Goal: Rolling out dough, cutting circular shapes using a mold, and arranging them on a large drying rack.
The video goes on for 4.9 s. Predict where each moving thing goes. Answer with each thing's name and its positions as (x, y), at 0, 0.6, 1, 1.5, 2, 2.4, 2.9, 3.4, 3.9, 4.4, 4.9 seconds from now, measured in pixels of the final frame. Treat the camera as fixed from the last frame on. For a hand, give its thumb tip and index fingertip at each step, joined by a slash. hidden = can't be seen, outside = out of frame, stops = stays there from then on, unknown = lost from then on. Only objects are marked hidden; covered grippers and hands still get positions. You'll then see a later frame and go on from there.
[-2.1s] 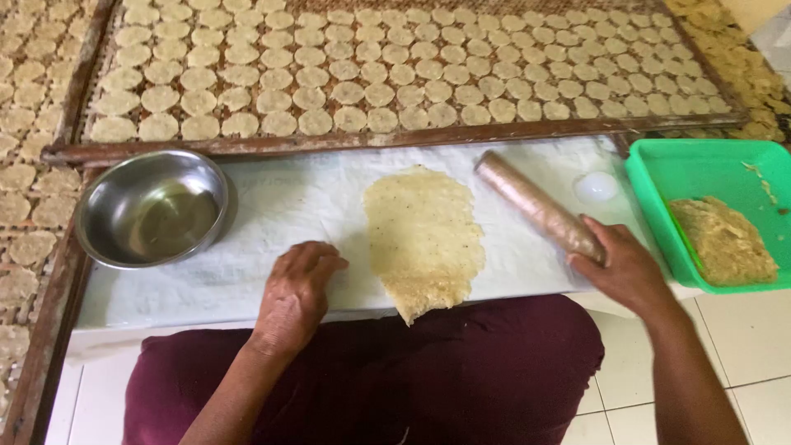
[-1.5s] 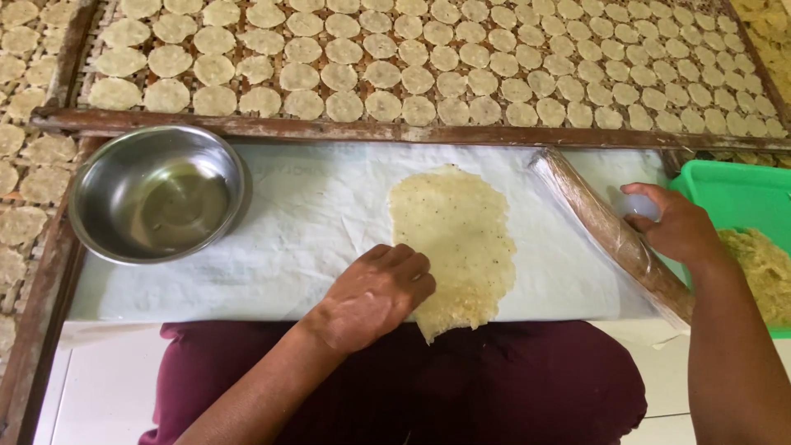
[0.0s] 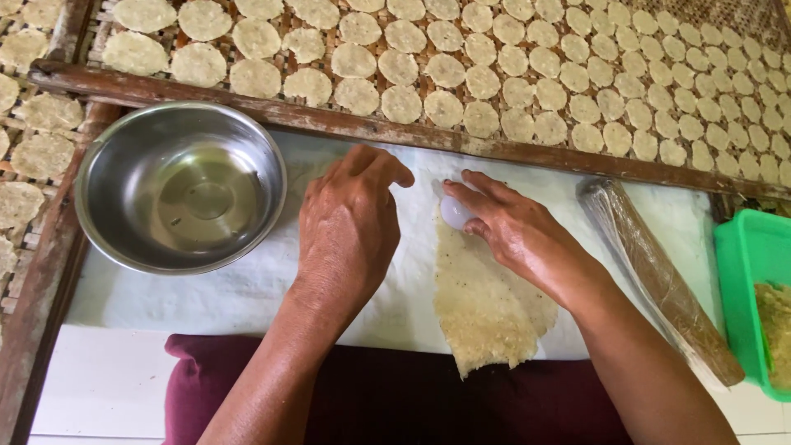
small translucent round plastic mold: (456, 210) (460, 207) (466, 213) (530, 207) (506, 210) (503, 207) (504, 208) (513, 206) (576, 213) (546, 220) (543, 218)
left hand: (378, 192)/(403, 183) (386, 198)/(411, 189) (389, 202)/(414, 194) (374, 228)/(377, 229) (379, 230)/(380, 233) (374, 233)/(384, 234) (381, 234)/(390, 234) (381, 232)/(393, 235) (358, 232)/(371, 231) stops
right hand: (491, 211)/(453, 187) (478, 232)/(450, 191) (480, 220)/(457, 193) (531, 225)/(527, 176) (509, 228)/(498, 186) (510, 222)/(495, 182) (511, 224)/(496, 186) (516, 223)/(495, 188) (577, 227)/(573, 186) (547, 236)/(540, 195) (546, 235)/(537, 194)

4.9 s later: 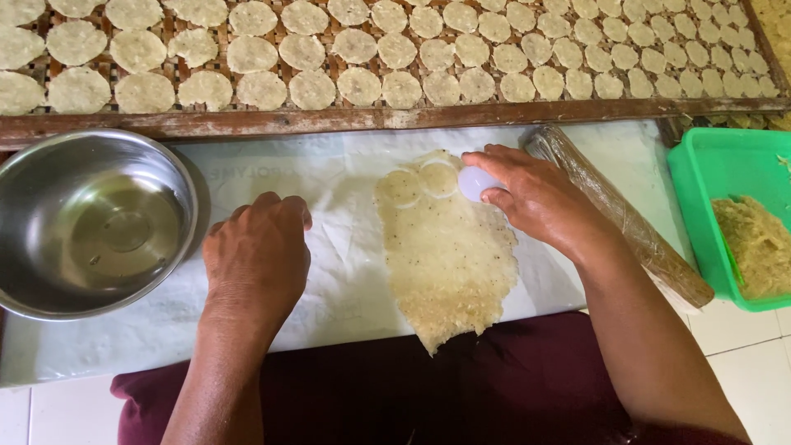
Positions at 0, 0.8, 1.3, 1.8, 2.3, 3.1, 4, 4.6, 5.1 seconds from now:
small translucent round plastic mold: (478, 182) (475, 179) (531, 142) (436, 214) (382, 228) (388, 224) (438, 210) (430, 210) (439, 211)
left hand: (284, 234)/(300, 229) (287, 234)/(303, 231) (278, 227)/(296, 224) (276, 219)/(283, 218) (271, 229)/(279, 222) (283, 230)/(291, 223) (279, 230)/(287, 228) (279, 230)/(289, 228) (291, 225)/(299, 225)
right hand: (483, 198)/(467, 158) (480, 190)/(465, 152) (532, 161)/(529, 116) (440, 238)/(418, 199) (408, 240)/(372, 206) (410, 234)/(373, 200) (447, 232)/(423, 185) (439, 227)/(415, 189) (445, 224)/(423, 187)

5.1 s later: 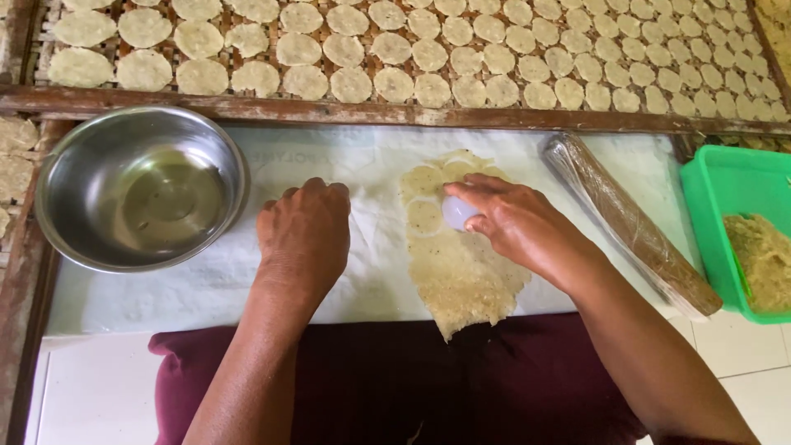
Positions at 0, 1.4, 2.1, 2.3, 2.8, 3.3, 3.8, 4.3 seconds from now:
small translucent round plastic mold: (461, 211) (496, 209) (496, 217) (494, 216) (494, 212) (432, 248) (416, 253) (423, 245)
right hand: (466, 224)/(446, 190) (501, 225)/(487, 184) (502, 231)/(485, 193) (499, 230)/(485, 192) (497, 225)/(483, 187) (440, 267)/(419, 224) (439, 272)/(399, 233) (460, 263)/(409, 230)

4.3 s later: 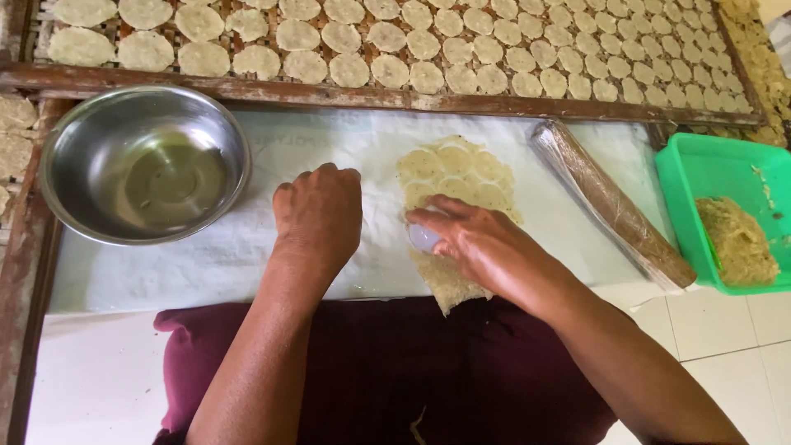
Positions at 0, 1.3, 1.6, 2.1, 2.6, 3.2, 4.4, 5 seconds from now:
small translucent round plastic mold: (425, 232) (461, 222) (461, 228) (464, 226) (522, 222) (499, 223) (491, 216) (464, 219)
right hand: (461, 250)/(412, 218) (470, 240)/(449, 204) (474, 241)/(449, 212) (470, 235)/(450, 208) (524, 240)/(512, 201) (505, 237)/(488, 203) (497, 231)/(480, 189) (464, 233)/(450, 195)

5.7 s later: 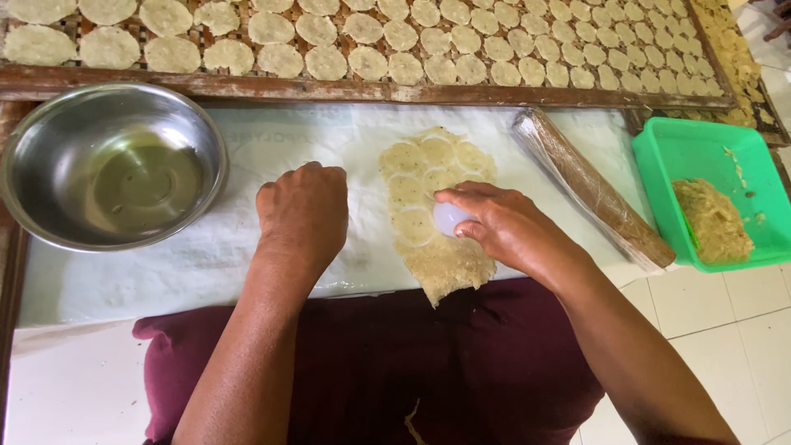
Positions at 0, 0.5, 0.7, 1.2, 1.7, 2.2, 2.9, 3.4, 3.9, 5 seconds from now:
small translucent round plastic mold: (454, 218) (461, 217) (531, 184) (550, 208) stops
clump of dough trimmings: hidden hidden hidden hidden hidden hidden (454, 133) (441, 137) (468, 139) (458, 149)
left hand: (318, 209)/(329, 205) (322, 207)/(331, 206) (324, 201)/(333, 203) (325, 203)/(338, 202) (321, 201)/(327, 201) (323, 216)/(331, 212) (321, 224)/(332, 211) stops
right hand: (456, 235)/(439, 196) (463, 229)/(446, 191) (530, 203)/(516, 168) (575, 223)/(540, 190) (487, 151)/(433, 140) (472, 151)/(419, 144) (515, 150)/(472, 127) (485, 140)/(425, 132) (519, 149)/(479, 141) (458, 154)/(456, 148)

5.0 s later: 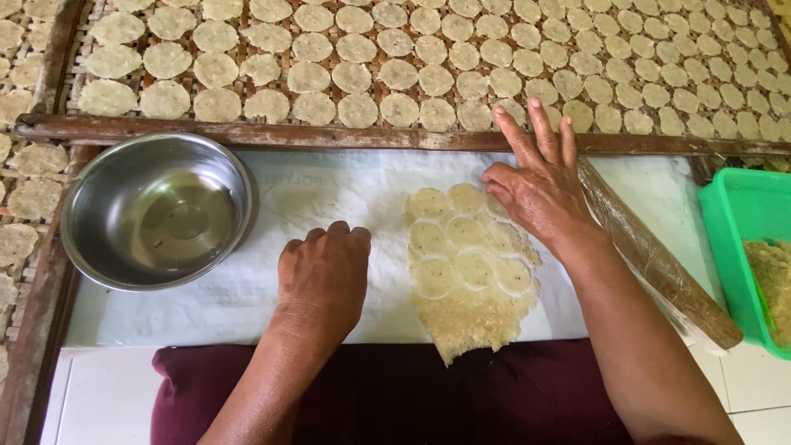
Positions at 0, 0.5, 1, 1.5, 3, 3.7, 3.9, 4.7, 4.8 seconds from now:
clump of dough trimmings: (492, 190) (562, 184) (528, 214) (561, 242) (489, 303) (499, 312) (499, 312) hidden hidden
left hand: (340, 271)/(350, 263) (340, 265)/(349, 263) (351, 258)/(356, 260) (345, 261)/(355, 259) (350, 260)/(360, 257) (352, 261)/(362, 257) (360, 256)/(366, 253) (380, 222)/(399, 180) (380, 223)/(398, 181)
right hand: (492, 195)/(491, 189) (575, 191)/(552, 188) (529, 223)/(520, 204) (579, 245)/(566, 245) (502, 303)/(491, 286) (539, 330)/(520, 310) (524, 324)/(513, 310) (487, 319)/(456, 297) (483, 323)/(452, 299)

